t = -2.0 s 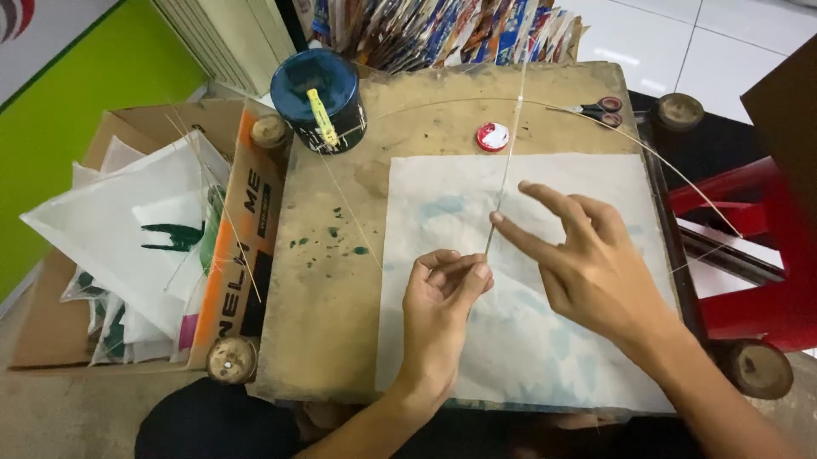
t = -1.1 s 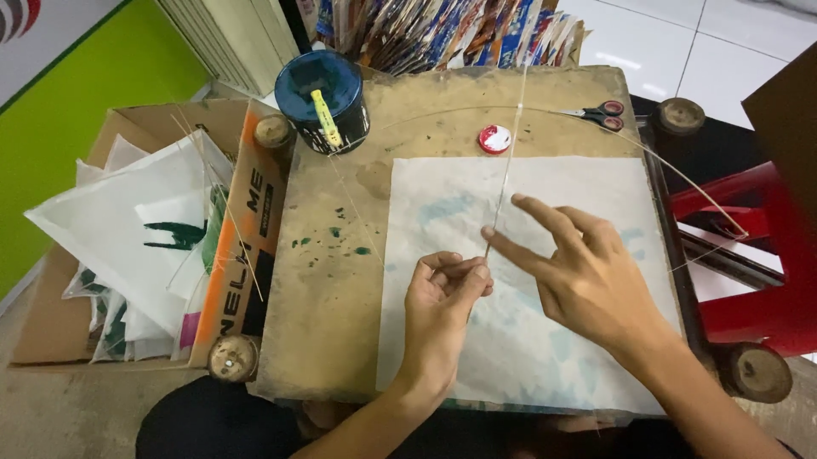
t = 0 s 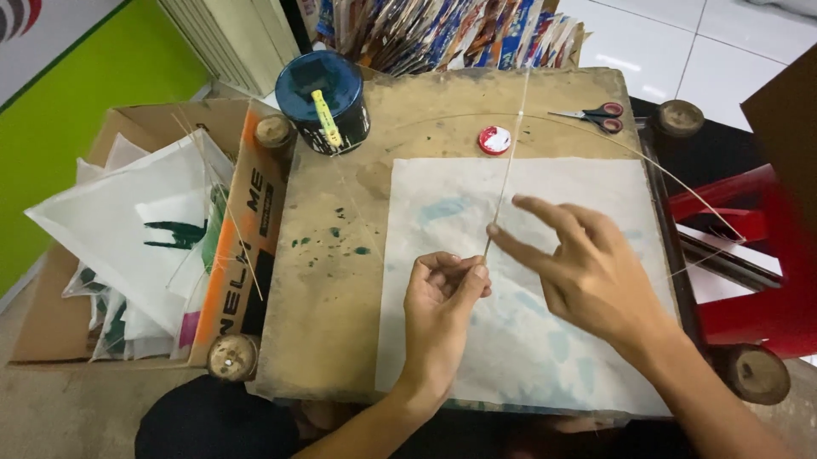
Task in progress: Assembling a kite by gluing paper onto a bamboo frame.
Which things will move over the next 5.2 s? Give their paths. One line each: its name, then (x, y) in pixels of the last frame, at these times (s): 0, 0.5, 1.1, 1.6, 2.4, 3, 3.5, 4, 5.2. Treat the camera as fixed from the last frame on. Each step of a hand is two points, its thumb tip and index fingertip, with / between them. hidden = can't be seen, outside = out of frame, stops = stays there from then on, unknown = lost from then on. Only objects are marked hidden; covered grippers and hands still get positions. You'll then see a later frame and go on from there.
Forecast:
left hand: (480, 270)/(462, 265) (478, 269)/(460, 266) (481, 272)/(463, 266) (484, 276)/(465, 268) (480, 271)/(462, 265) (486, 279)/(467, 271) (487, 277)/(468, 269) (483, 271)/(464, 265) (498, 279)/(499, 271)
right hand: (553, 249)/(492, 233) (546, 288)/(489, 247) (551, 252)/(490, 236) (562, 218)/(509, 184) (556, 241)/(491, 220) (566, 218)/(508, 195) (566, 213)/(510, 193) (545, 251)/(493, 241) (511, 238)/(536, 195)

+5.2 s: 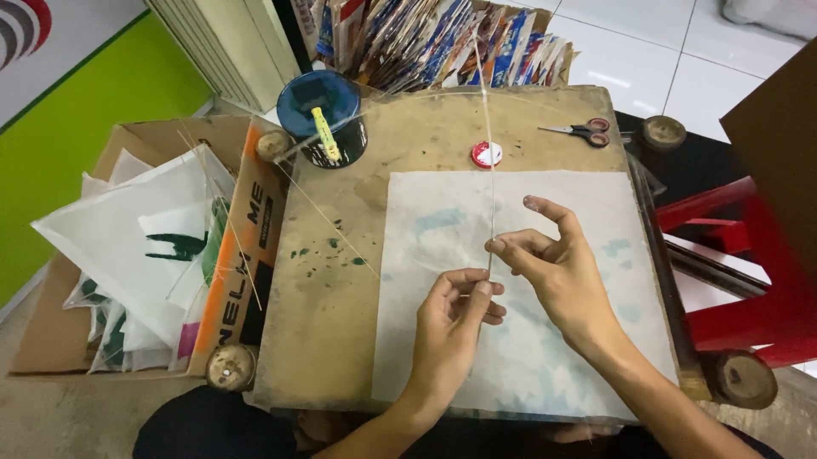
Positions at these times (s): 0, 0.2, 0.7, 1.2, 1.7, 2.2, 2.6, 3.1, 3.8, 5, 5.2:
bamboo kite frame with string: (493, 176) (495, 176) (501, 169) (485, 178) (478, 175) (477, 173) (477, 168) (476, 182) (493, 175) (495, 180) (497, 172)
left hand: (486, 285)/(488, 278) (488, 284)/(493, 270) (486, 278)/(490, 257) (469, 262)/(475, 257) (465, 257)/(471, 248) (466, 260)/(470, 248) (464, 260)/(470, 246) (466, 265)/(472, 249) (479, 273)/(486, 254) stops
right hand: (499, 245)/(522, 204) (501, 242)/(521, 203) (504, 233)/(517, 200) (520, 177)/(502, 157) (512, 158)/(491, 148) (504, 163)/(489, 157) (503, 158)/(484, 155) (530, 176)/(507, 174) (532, 242)/(490, 224) (536, 231)/(489, 212) (534, 249)/(482, 248)

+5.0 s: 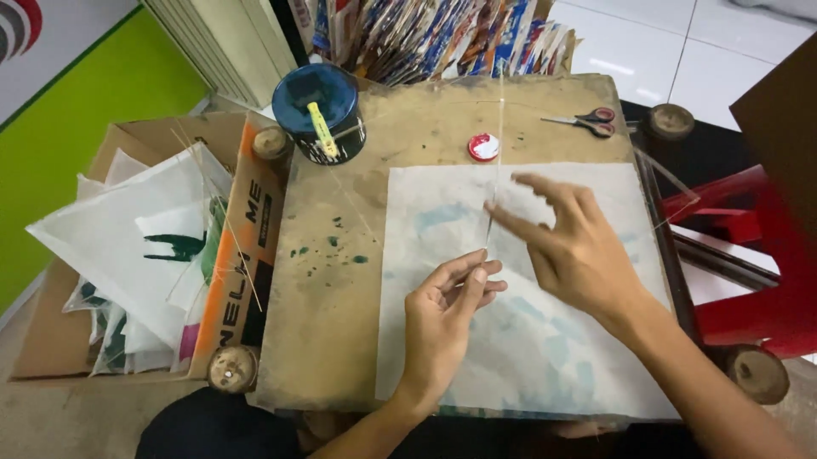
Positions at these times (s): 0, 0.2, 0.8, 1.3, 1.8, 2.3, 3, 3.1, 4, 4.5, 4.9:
bamboo kite frame with string: (497, 176) (499, 168) (500, 168) (505, 174) (491, 168) (492, 165) (482, 163) (484, 166) (508, 167) (502, 179) (481, 169)
left hand: (482, 273)/(486, 253) (479, 271)/(486, 252) (479, 269)/(487, 259) (484, 275)/(490, 266) (473, 267)/(480, 259) (478, 269)/(485, 262) (472, 266)/(477, 257) (473, 267)/(478, 258) (483, 273)/(486, 265) (484, 276)/(489, 269) (466, 264)/(472, 257)
right hand: (540, 228)/(491, 209) (538, 247)/(484, 247) (538, 248)/(484, 246) (552, 214)/(498, 197) (534, 252)/(483, 247) (530, 257)/(484, 252) (528, 272)/(481, 251) (538, 268)/(488, 236) (536, 235)/(486, 248) (562, 191)/(506, 155) (542, 230)/(482, 203)

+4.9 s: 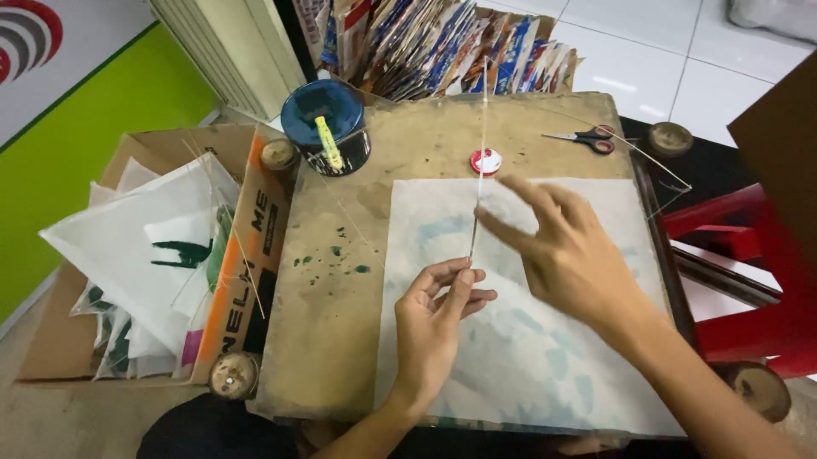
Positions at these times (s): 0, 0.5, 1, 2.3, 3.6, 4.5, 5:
left hand: (466, 273)/(472, 267) (464, 268)/(472, 254) (473, 279)/(476, 253) (462, 275)/(465, 256) (462, 283)/(451, 253) (469, 288)/(458, 262) (468, 283)/(450, 266)
right hand: (541, 241)/(481, 213) (539, 268)/(471, 248) (534, 265)/(473, 251) (511, 165)/(489, 158) (531, 270)/(487, 255) (532, 253)/(483, 243) (524, 263)/(473, 263)

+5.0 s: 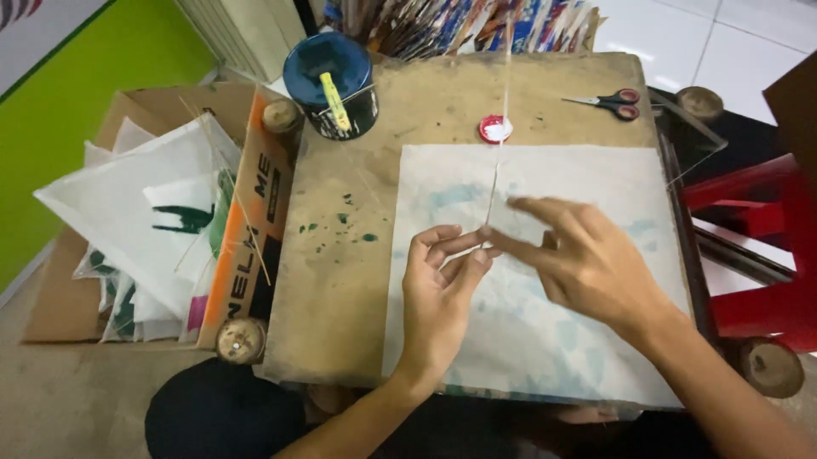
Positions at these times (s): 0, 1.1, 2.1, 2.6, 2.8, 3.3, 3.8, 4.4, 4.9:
bamboo kite frame with string: (500, 150) (508, 149) (527, 153) (547, 146) (561, 147) (545, 144) (560, 143) (539, 124) (548, 118)
left hand: (483, 254)/(463, 236) (490, 259)/(485, 238) (478, 251)/(472, 238) (486, 262)/(483, 248) (488, 266)/(485, 250) (479, 259)/(477, 243) (505, 268)/(501, 247) (491, 271)/(499, 269) (482, 261)/(489, 250)
right hand: (542, 234)/(489, 233) (548, 223)/(495, 218) (547, 230)/(492, 215) (597, 160)/(544, 134) (610, 152)/(565, 114) (582, 207)/(536, 184) (532, 193)/(531, 202) (522, 196)/(520, 205) (529, 178)/(515, 186)

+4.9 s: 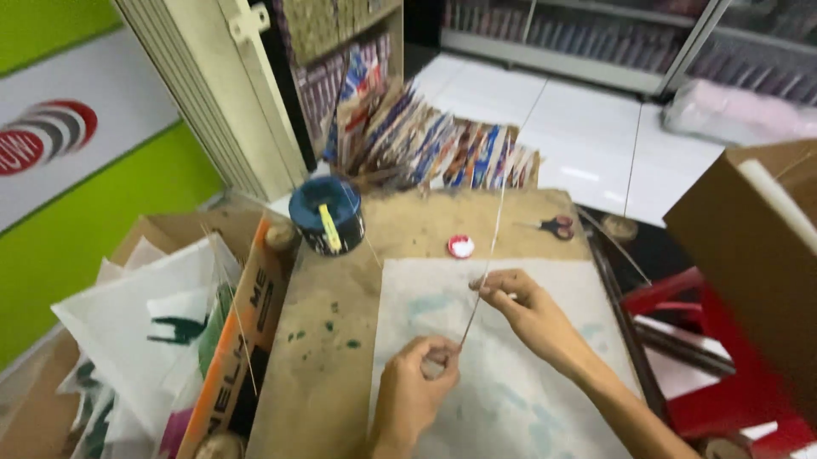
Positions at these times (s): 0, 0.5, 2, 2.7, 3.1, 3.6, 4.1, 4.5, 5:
bamboo kite frame with string: (494, 242) (447, 244) (460, 254) (462, 265) (457, 266) (450, 284) (442, 269) (451, 265) (469, 267)
left hand: (452, 362)/(458, 352) (437, 350)/(442, 342) (448, 353)/(455, 351) (449, 360)/(455, 356) (449, 354)/(457, 350) (453, 366)/(460, 344) (450, 354)/(432, 338) (450, 361)/(448, 363) (451, 378)/(455, 366)
right hand: (484, 289)/(475, 295) (487, 247)/(466, 245) (501, 336)/(458, 334) (505, 303)/(464, 287) (511, 338)/(458, 331) (510, 331)/(459, 319) (518, 350)/(459, 337) (518, 352)/(461, 342) (523, 333)/(465, 313)

